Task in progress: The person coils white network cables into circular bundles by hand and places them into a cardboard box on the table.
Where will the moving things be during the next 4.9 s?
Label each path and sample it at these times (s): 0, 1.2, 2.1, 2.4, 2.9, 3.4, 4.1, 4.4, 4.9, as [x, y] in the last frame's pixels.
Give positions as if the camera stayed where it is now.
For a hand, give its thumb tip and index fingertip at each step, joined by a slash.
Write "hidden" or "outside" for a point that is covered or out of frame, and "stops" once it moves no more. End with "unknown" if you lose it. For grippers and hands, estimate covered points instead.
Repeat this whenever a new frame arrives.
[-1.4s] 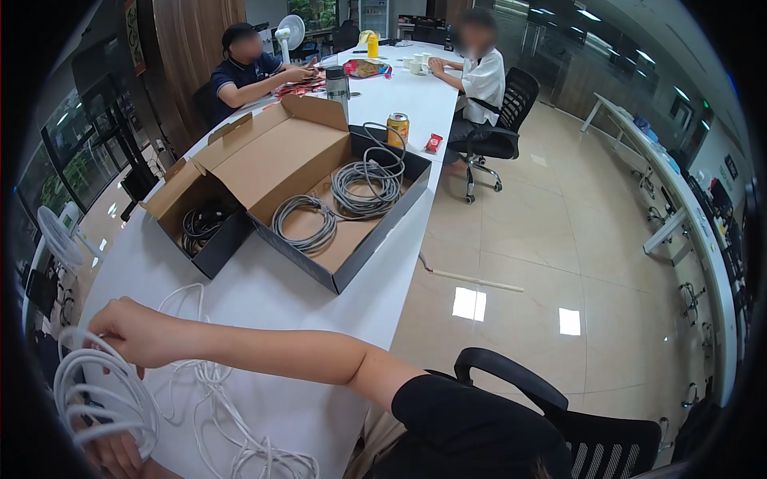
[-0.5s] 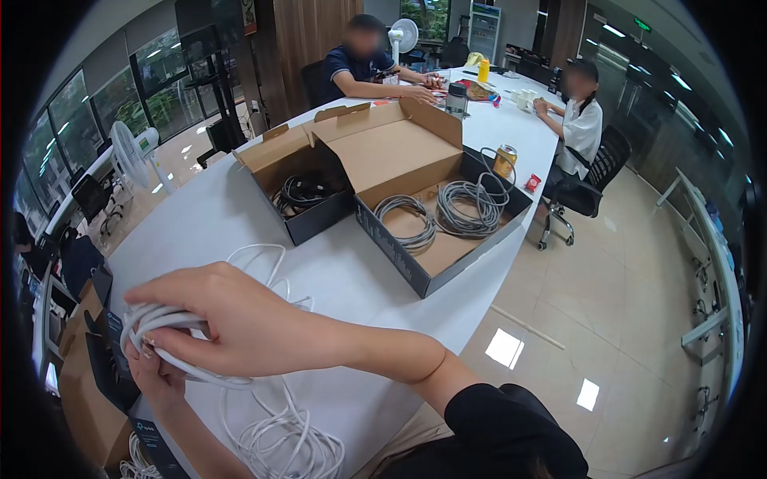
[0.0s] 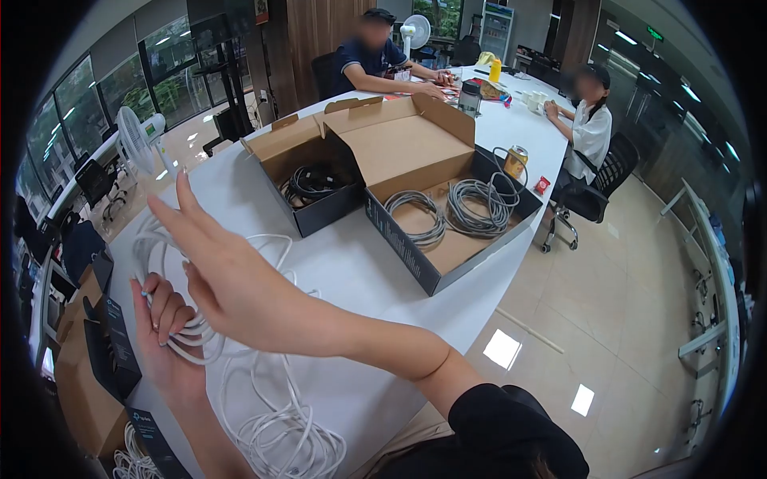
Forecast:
white network cable: [177, 293] [154, 282] [156, 276] [180, 264] [213, 195] [210, 192] [212, 206] [184, 236] [176, 245]
left hand: [131, 284]/[146, 291] [102, 306]/[125, 280] [149, 302]/[154, 293] [162, 298]/[169, 282] [163, 286]/[184, 266] [157, 281]/[183, 272] [139, 298]/[162, 280] [145, 289]/[164, 265] [133, 280]/[152, 258]
right hand: [183, 287]/[168, 196] [156, 309]/[145, 241] [162, 295]/[175, 265] [176, 248]/[196, 235] [244, 134]/[239, 176] [256, 143]/[244, 174] [255, 131]/[248, 176] [206, 162]/[212, 204] [194, 185]/[201, 218]

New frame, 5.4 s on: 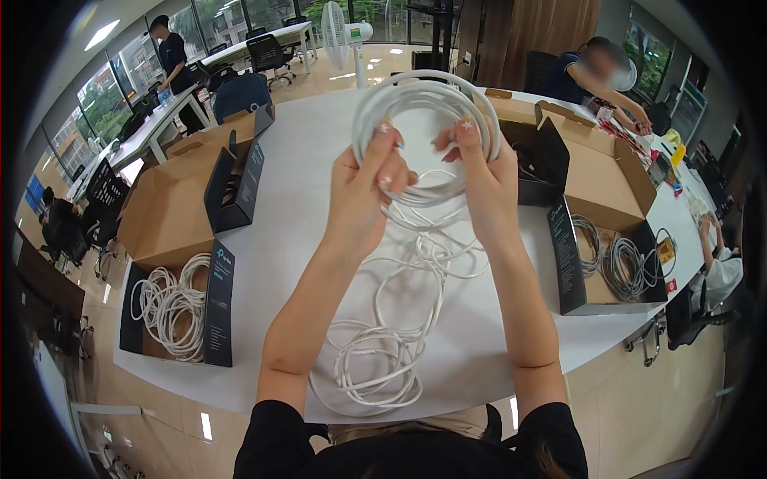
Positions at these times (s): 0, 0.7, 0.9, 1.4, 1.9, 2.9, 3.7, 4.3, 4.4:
white network cable: [425, 138] [388, 134] [385, 127] [456, 177] [450, 186] [454, 196] [462, 193] stops
left hand: [382, 128]/[401, 138] [338, 117]/[354, 126] [345, 114]/[358, 130] [455, 178]/[455, 178] [443, 185]/[459, 196] [470, 234]/[463, 207] [466, 195]/[433, 173] [464, 198]/[444, 181] [466, 188]/[457, 182]
right hand: [465, 121]/[451, 129] [455, 131]/[438, 133] [505, 113]/[487, 113] [496, 114]/[481, 117] [489, 123]/[473, 117] [501, 117]/[477, 140] [505, 126]/[521, 105] [490, 133]/[486, 106] [492, 125]/[489, 107]

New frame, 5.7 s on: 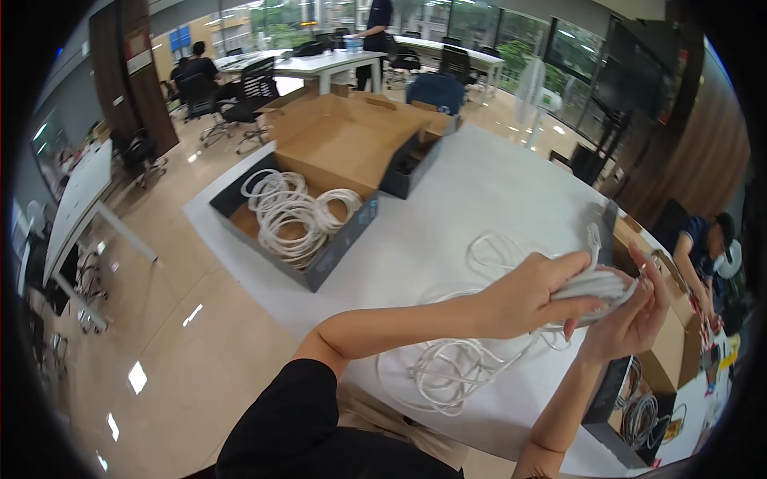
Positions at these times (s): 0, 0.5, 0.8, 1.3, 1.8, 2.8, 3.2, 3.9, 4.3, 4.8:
white network cable: [593, 291] [484, 345] [466, 353] [516, 322] [529, 289] [505, 284] [493, 286] [555, 325] [566, 331] [576, 323]
left hand: [594, 306]/[580, 295] [483, 396]/[464, 351] [450, 388]/[444, 348] [514, 308]/[531, 249] [519, 288]/[524, 242] [494, 306]/[496, 271] [471, 310]/[471, 277] [515, 354]/[533, 313] [522, 348]/[533, 311] [538, 339]/[543, 303]
right hand: [648, 285]/[647, 262] [480, 373]/[533, 285] [491, 342]/[493, 310] [524, 305]/[543, 273] [568, 261]/[570, 239] [538, 298]/[537, 283] [526, 319]/[525, 310] [560, 340]/[582, 325] [562, 339]/[602, 302] [573, 342]/[590, 298]

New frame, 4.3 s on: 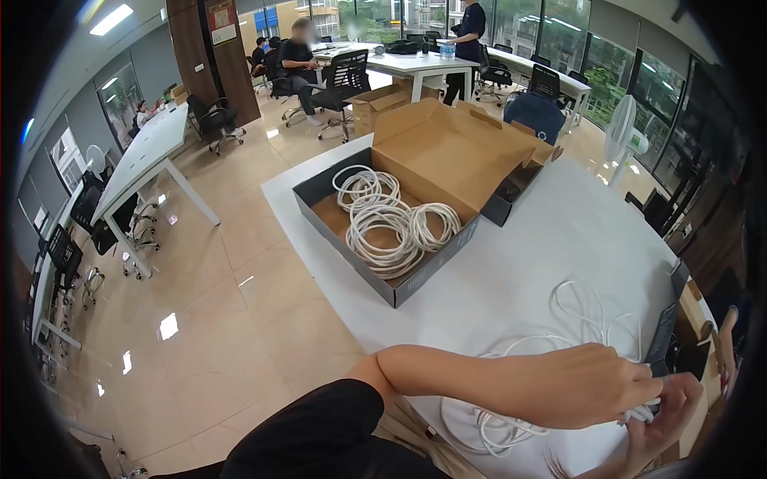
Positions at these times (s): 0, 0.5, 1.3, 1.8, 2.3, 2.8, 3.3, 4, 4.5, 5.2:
white network cable: [642, 407] [648, 400] [648, 360] [624, 346] [639, 347] [598, 327] [445, 241] [369, 229] [395, 229] [421, 244]
left hand: [609, 420]/[628, 388] [625, 415]/[641, 384] [637, 364]/[650, 339] [627, 330]/[643, 291] outside unknown
right hand: [632, 412]/[672, 383] [635, 414]/[659, 373] [640, 365]/[656, 331] [627, 344]/[645, 325] [671, 348]/[683, 323] [627, 314]/[643, 292] [485, 222]/[500, 188] [373, 214]/[390, 181] [390, 263]/[398, 202] [552, 429]/[562, 406]

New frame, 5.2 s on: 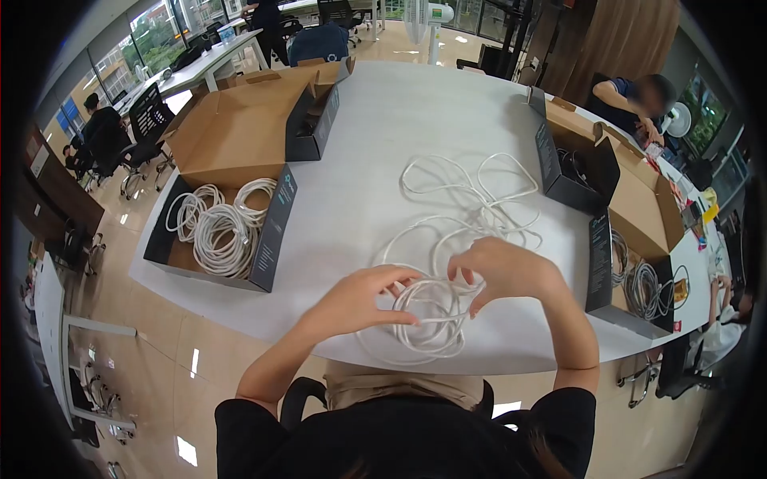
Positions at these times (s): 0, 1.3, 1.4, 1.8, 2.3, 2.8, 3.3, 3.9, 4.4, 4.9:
white network cable: [443, 269] [444, 138] [442, 146] [441, 140] [513, 127] [510, 130] [428, 146] [426, 152] [414, 185] [432, 193]
left hand: [411, 313]/[415, 282] [359, 75]/[384, 80] [377, 93]/[393, 95] [353, 118]/[352, 109] [203, 119]/[201, 112] [230, 103]/[226, 84] [323, 79]/[342, 53] [349, 82]/[364, 76] [391, 102]/[406, 112] [383, 114]/[419, 113]
right hand: [471, 304]/[463, 279] [524, 105]/[516, 106] [513, 108]/[506, 110] [522, 101]/[516, 105] [595, 132]/[586, 136] [589, 134]/[580, 137] [468, 117]/[477, 98] [442, 131]/[433, 124] [479, 116]/[461, 110] [511, 182]/[506, 178]

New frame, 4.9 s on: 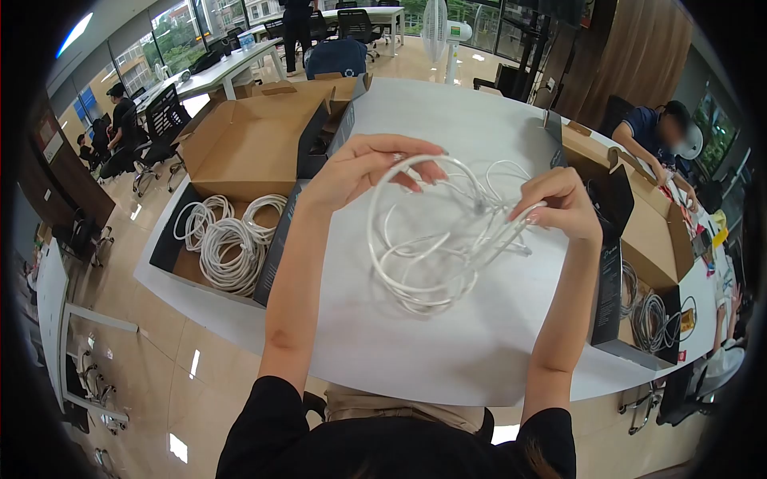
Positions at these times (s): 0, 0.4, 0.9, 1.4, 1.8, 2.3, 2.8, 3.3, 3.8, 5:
white network cable: [443, 234] [479, 245] [503, 246] [456, 221] [445, 222] [454, 206] [451, 205] [434, 169] [432, 176] [402, 216]
left hand: [396, 145]/[435, 145] [446, 182]/[468, 181] [471, 185]/[486, 192] [474, 173]/[480, 179] [470, 166]/[476, 172] [427, 132]/[474, 139] [259, 97]/[258, 112] [50, 287]/[61, 311] [76, 340]/[79, 347] [56, 349]/[60, 355]
right hand: [526, 222]/[521, 217] [538, 208]/[544, 212] [522, 171]/[537, 171] [523, 149]/[504, 157] [512, 157]/[487, 160] [432, 227]/[425, 219] [466, 262]/[459, 242] [426, 148]/[443, 128] [486, 116]/[481, 124] [350, 373]/[338, 352]

